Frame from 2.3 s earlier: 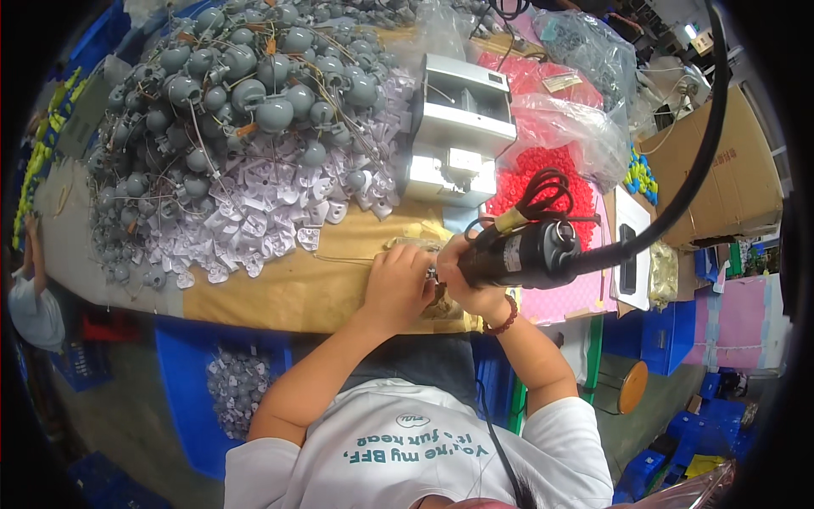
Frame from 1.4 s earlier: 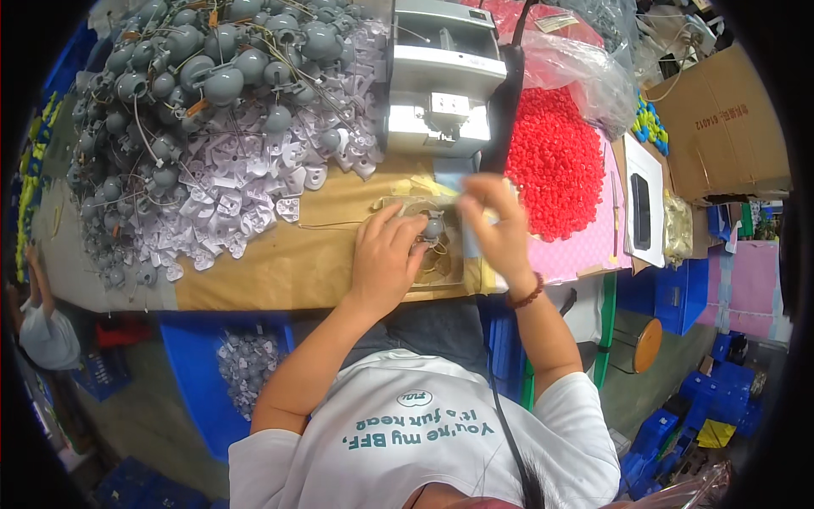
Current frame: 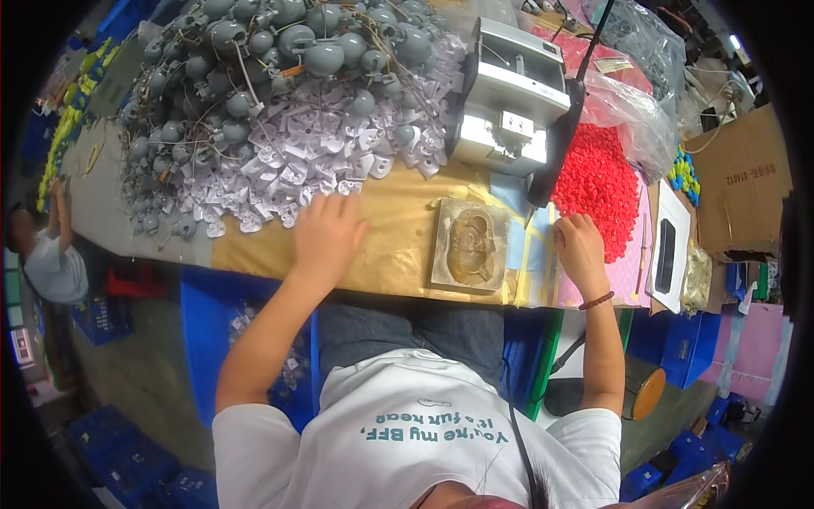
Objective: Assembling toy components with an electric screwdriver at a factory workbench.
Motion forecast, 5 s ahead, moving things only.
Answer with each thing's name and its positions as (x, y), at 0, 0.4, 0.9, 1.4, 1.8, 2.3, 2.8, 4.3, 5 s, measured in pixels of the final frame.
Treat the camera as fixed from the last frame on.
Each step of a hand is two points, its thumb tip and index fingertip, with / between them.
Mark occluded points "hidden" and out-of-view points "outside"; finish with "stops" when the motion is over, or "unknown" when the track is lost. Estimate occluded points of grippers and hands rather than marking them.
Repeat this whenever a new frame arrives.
white plastic plate: hidden (367, 220) (484, 244) (471, 239) stops
small red plastic piece: hidden (562, 228) (500, 238) (485, 241) (475, 243) stops
gray toy ball with cord: (324, 57) (324, 57) (324, 57) (344, 52) outside outside outside (472, 14) (430, 288)
left hand: (352, 226)/(351, 202) (364, 241)/(364, 229) (470, 258)/(483, 242) (346, 97)/(362, 59) outside outside outside (482, 53)/(540, 12) (435, 296)/(444, 286)
right hand: (560, 234)/(558, 231) (563, 233)/(560, 224) (508, 241)/(516, 235) (475, 253)/(475, 244) (477, 253)/(478, 234) (508, 242)/(515, 216) (532, 213)/(537, 190) (545, 212)/(570, 180) (492, 257)/(484, 246)

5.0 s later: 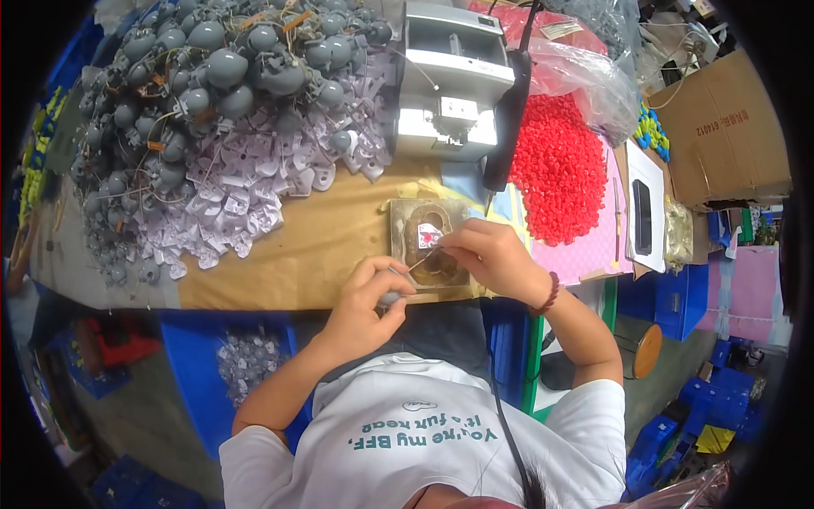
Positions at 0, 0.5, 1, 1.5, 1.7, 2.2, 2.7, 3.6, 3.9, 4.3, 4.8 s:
black electric screwdriver: (507, 122) (507, 122) (507, 122) (507, 122) (507, 122) (507, 122) (507, 122) (509, 117) (600, 111) (487, 38) (525, 143)
gray toy ball with cord: (389, 296) (397, 286) (391, 278) (477, 242) (484, 243) (470, 205) (436, 223) stops
left hand: (398, 303)/(405, 292) (405, 301)/(414, 291) (399, 297)/(407, 285) (411, 265)/(431, 237) (411, 264)/(432, 236) (408, 264)/(430, 237) (412, 263)/(423, 244) (429, 245)/(431, 220) stops
right hand: (452, 252)/(442, 242) (446, 259)/(432, 239) (445, 266)/(431, 241) (493, 257)/(483, 231) (484, 248)/(485, 227) (472, 213)/(460, 190) (430, 236)/(446, 215) (493, 122)/(509, 105) (529, 89)/(569, 55) (443, 52)/(464, 37) (445, 186)/(451, 172)

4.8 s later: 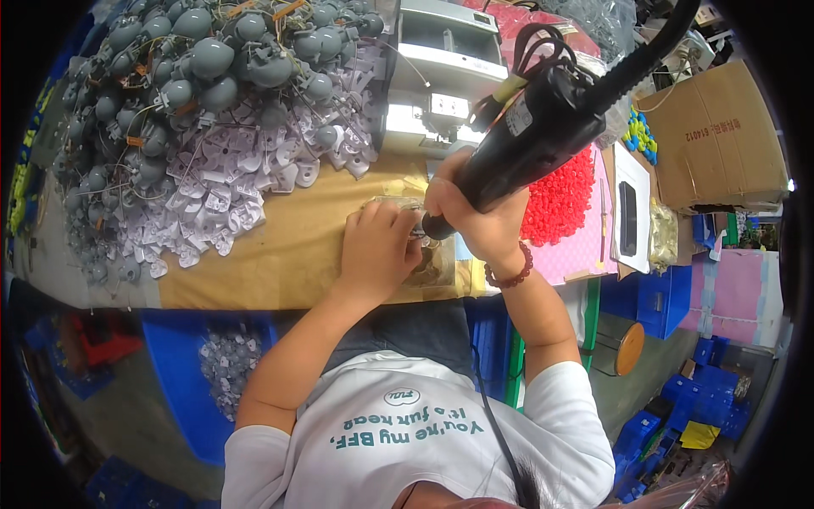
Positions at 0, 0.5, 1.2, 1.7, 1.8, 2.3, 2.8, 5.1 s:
black electric screwdriver: (519, 146) (516, 196) (514, 214) (517, 212) (516, 208) (508, 127) (499, 119) (499, 119)
left hand: (413, 244)/(418, 218) (410, 246)/(414, 220) (409, 247)/(413, 219) (417, 253)/(417, 220) (417, 251)/(417, 219) (414, 242)/(409, 215) (414, 245)/(415, 225) (333, 265)/(337, 245)
right hand: (435, 187)/(442, 173) (431, 218)/(459, 172) (428, 227)/(431, 192) (427, 227)/(423, 208) (428, 226)/(427, 206) (504, 159)/(514, 140) (436, 190)/(427, 194) (541, 184)/(542, 174)

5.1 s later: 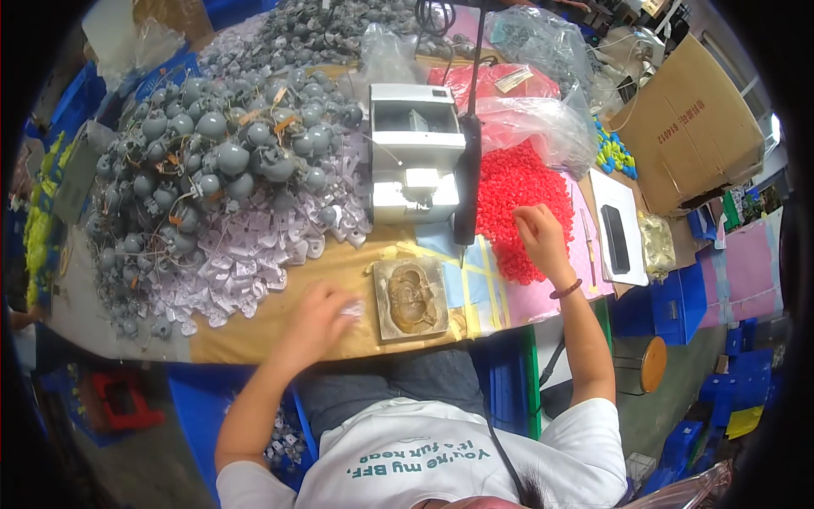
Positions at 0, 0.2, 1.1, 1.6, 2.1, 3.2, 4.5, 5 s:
white plastic plate: (351, 309) (413, 302) (410, 291) stops
small red plastic piece: hidden (461, 263) (409, 293) (409, 293) (409, 293) (409, 293) (409, 293) hidden
gray toy ball with cord: hidden hidden hidden hidden hidden (353, 265) (386, 325) (394, 324)
tangled bunch of gray toy balls: hidden hidden (329, 167) (326, 270) (337, 275) (348, 246) (313, 273) (313, 273)
left hand: (344, 322)/(346, 304) (412, 312)/(411, 292) (301, 97)/(301, 110) (331, 236)/(329, 237) (317, 276)/(330, 261) (343, 275)/(340, 267) (403, 332)/(396, 307) (400, 331)/(395, 307)
right hand: (517, 228)/(516, 220) (464, 267)/(464, 259) (425, 275)/(423, 260) (366, 245)/(357, 222) (349, 260)/(338, 253) (371, 263)/(364, 261) (433, 298)/(419, 292) (428, 313)/(414, 296)

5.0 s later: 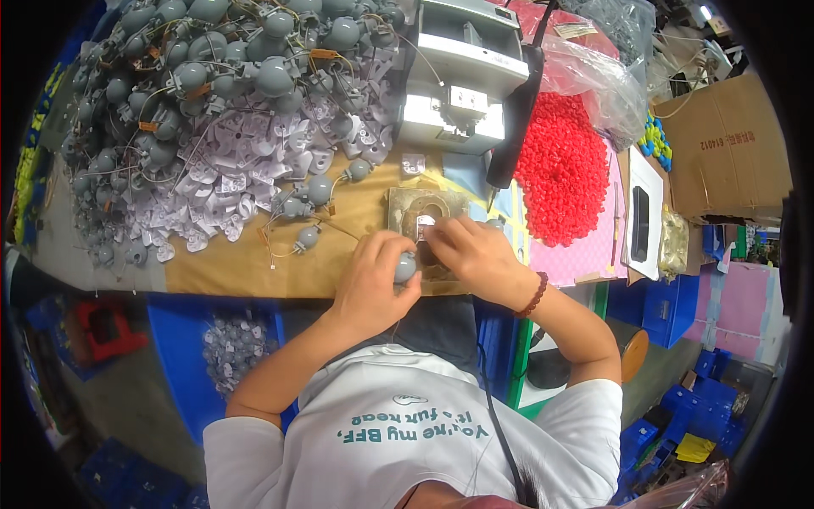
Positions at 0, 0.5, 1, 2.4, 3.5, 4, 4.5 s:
black electric screwdriver: (515, 117) (515, 117) (515, 117) (615, 124) (541, 155) (544, 206) (545, 188)
gray toy ball with cord: (403, 266) (476, 223) (480, 203) (435, 221) stops
left hand: (408, 275)/(408, 246) (412, 256)/(428, 230) (412, 257)/(426, 231) (427, 240)/(432, 213) stops
right hand: (444, 258)/(431, 236) (500, 240)/(491, 219) (478, 220)/(484, 190) (548, 98)/(596, 68) (446, 185)/(457, 179) (441, 216)/(455, 204) (453, 208)/(484, 159)

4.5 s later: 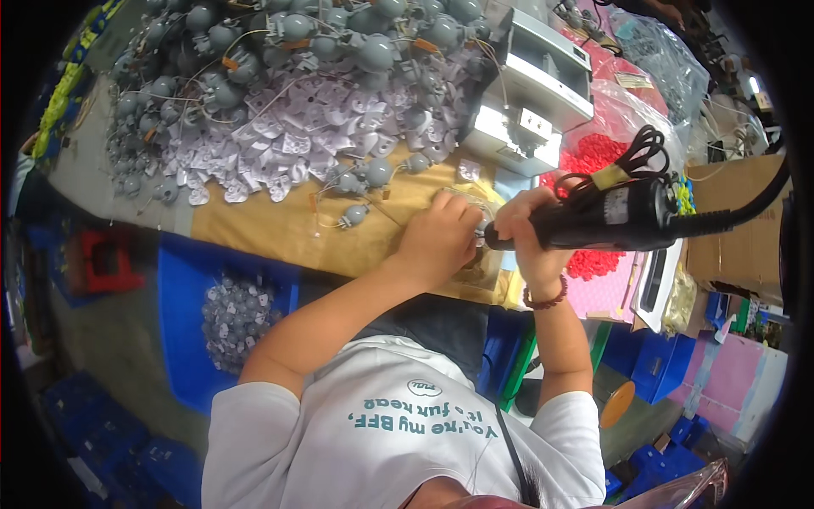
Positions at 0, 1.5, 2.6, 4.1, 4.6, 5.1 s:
black electric screwdriver: (591, 220) (570, 147) stops
gray toy ball with cord: (355, 215) (355, 215) hidden (362, 198) (421, 223) (447, 235)
white plastic plate: (468, 169) (468, 169) (473, 166) (471, 233) hidden hidden
left hand: (469, 241)/(476, 219) (469, 246)/(478, 225) (455, 184)/(467, 176) (349, 202)/(352, 199) (426, 273)/(428, 244) (431, 252)/(441, 218)
right hand: (507, 219)/(544, 182) (514, 183)/(504, 185) (574, 221)/(573, 214) (483, 247)/(488, 230) (455, 225)/(445, 204) (476, 250)/(466, 232)

